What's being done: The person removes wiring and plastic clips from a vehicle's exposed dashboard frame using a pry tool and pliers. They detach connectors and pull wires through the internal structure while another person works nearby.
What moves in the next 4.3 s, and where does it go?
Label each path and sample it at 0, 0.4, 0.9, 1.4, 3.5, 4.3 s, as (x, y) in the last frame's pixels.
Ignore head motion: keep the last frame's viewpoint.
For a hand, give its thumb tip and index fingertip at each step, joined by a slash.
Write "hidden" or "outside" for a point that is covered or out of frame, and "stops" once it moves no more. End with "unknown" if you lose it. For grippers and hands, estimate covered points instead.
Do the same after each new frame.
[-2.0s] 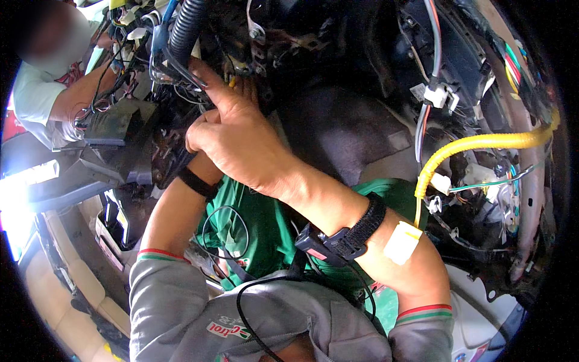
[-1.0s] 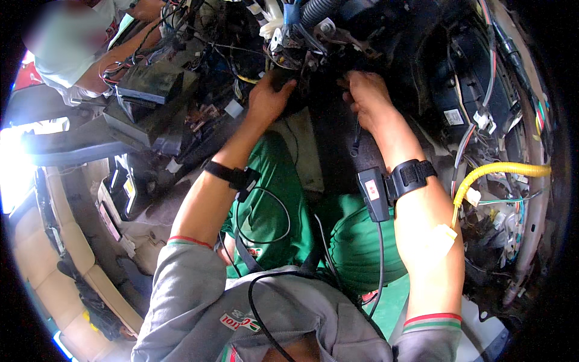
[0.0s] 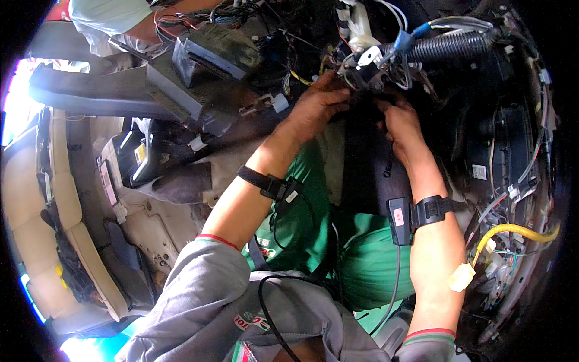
wiring harness with black corrugated sleeve: (443, 47) (442, 57) (446, 58) (447, 57) stops
left hand: (349, 96)/(350, 76) (355, 93)/(357, 82) (349, 98)/(343, 95) (347, 109)/(336, 93) (336, 93)/(331, 84) (358, 122)/(353, 106)
right hand: (376, 103)/(377, 92) (374, 103)/(379, 93) (364, 105)/(364, 106) (368, 96)/(376, 95) (372, 130)/(378, 129) (380, 120)/(384, 100)

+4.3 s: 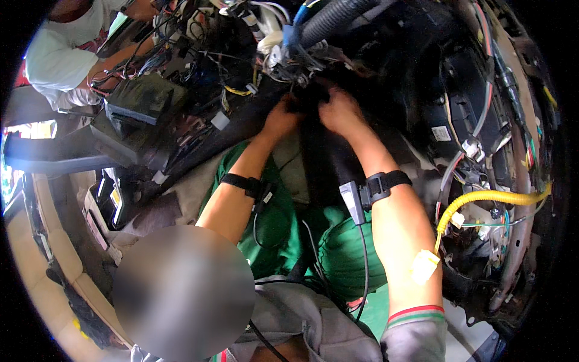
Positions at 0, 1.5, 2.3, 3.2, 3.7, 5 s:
wiring harness with black corrugated sleeve: (333, 20) (333, 20) (333, 20) outside outside outside
left hand: (303, 114)/(297, 100) (266, 115)/(269, 111) (269, 115)/(271, 116) outside outside outside
right hand: (322, 106)/(321, 84) (323, 70)/(327, 64) (322, 72)/(325, 66) (401, 12)/outside outside outside

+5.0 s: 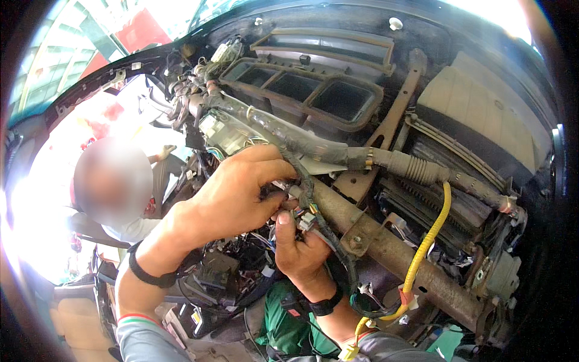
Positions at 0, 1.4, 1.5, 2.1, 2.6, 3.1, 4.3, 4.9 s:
flat metal forked pry tool: hidden outside outside outside outside outside (265, 314) (257, 310)
small metal wrench: hidden (371, 176) (367, 182) (314, 208) (236, 350) (221, 349) hidden hidden
wiring harness with black corrugated sleeve: (270, 192) (316, 197) (316, 197) (316, 197) (316, 197) (316, 197) hidden hidden
left hand: (279, 198)/(293, 178) outside outside outside outside outside outside (222, 359)/(221, 357)
right hand: (282, 215)/(279, 205) (372, 137)/(377, 133) (370, 141)/(370, 144) (309, 210)/(323, 190) (227, 340)/(221, 338) (221, 345)/(223, 346) (237, 302)/(241, 302) (244, 318)/(249, 310)

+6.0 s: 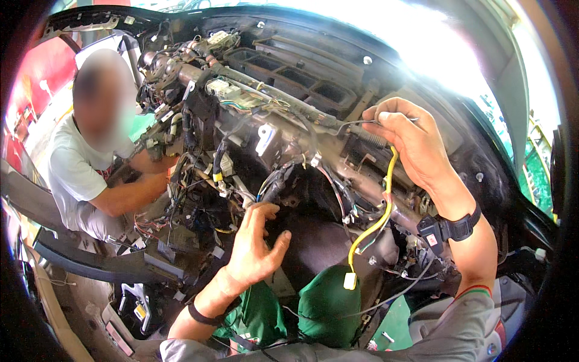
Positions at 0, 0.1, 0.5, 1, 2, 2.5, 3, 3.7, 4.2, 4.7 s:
flat metal forked pry tool: (377, 121) (370, 122) (359, 128) (358, 138) (347, 142) (341, 137) (347, 137) (345, 128) stops
wiring harness with black corrugated sleeve: (274, 190) (273, 189) (275, 186) (279, 180) (288, 167) hidden hidden (265, 197) (270, 192) (270, 192)
left hand: (285, 236)/(276, 208) (289, 238)/(279, 211) (303, 226)/(297, 196) (299, 174)/(294, 153) (298, 168)/(295, 157) (302, 165)/(296, 153) (304, 162)/(301, 151) (301, 165)/(298, 153) (272, 185)/(266, 164) (260, 138)/(262, 129)
right hand: (385, 116)/(374, 115) (380, 119)/(370, 118) (382, 128)/(378, 126) (386, 139)/(366, 134) (351, 140)/(354, 145) (342, 140)/(356, 143) (348, 137)/(352, 143) (345, 133)/(364, 130) (352, 127)/(363, 130) (347, 131)/(358, 133)

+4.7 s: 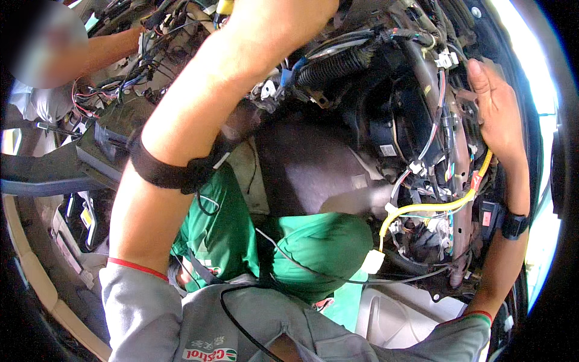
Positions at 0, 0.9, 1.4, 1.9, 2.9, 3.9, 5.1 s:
flat metal forked pry tool: (463, 58) (468, 56) (428, 197) (387, 96) (400, 77) (360, 69) (339, 84)
wiring harness with black corrugated sleeve: (330, 68) (330, 68) (330, 68) (330, 68) (330, 68) (330, 68) (321, 53)
left hand: outside (396, 6)/(407, 5) (385, 5)/outside (386, 12)/outside (380, 17)/outside outside (374, 12)/(390, 6)
right hand: (471, 63)/(462, 72) (480, 63)/(484, 70) (422, 226)/(407, 233) (392, 106)/(373, 105) (407, 80)/(385, 83) (349, 80)/(343, 84) (333, 98)/(326, 103)

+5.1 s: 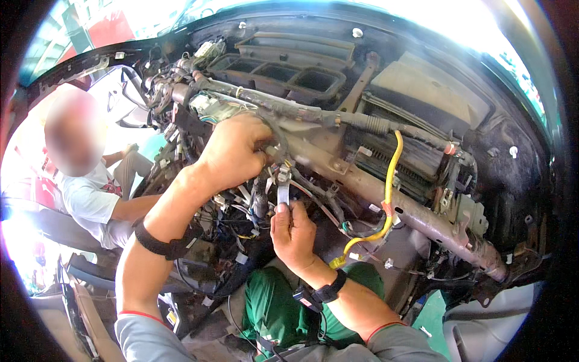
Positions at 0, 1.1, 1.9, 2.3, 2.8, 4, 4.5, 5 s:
flat metal forked pry tool: (283, 197) hidden (298, 237) (294, 241) (296, 243) (300, 207) (317, 205) (302, 199)
wiring harness with black corrugated sleeve: (261, 188) (271, 196) (271, 196) (271, 196) (271, 196) (273, 195) (245, 209) (242, 212)
left hand: (262, 154)/(268, 141) (269, 250)/(269, 247) (286, 216)/(284, 217) (289, 215)/(289, 218) (289, 227)/(287, 227) (275, 218)/(255, 204) (239, 232)/(230, 222) (239, 234)/(229, 223)
right hand: (281, 208)/(283, 211) (270, 275)/(264, 275) (289, 236)/(287, 234) (286, 239)/(283, 238) (288, 238)/(286, 236) (289, 209)/(287, 198) (304, 195)/(302, 178) (288, 201)/(287, 188)

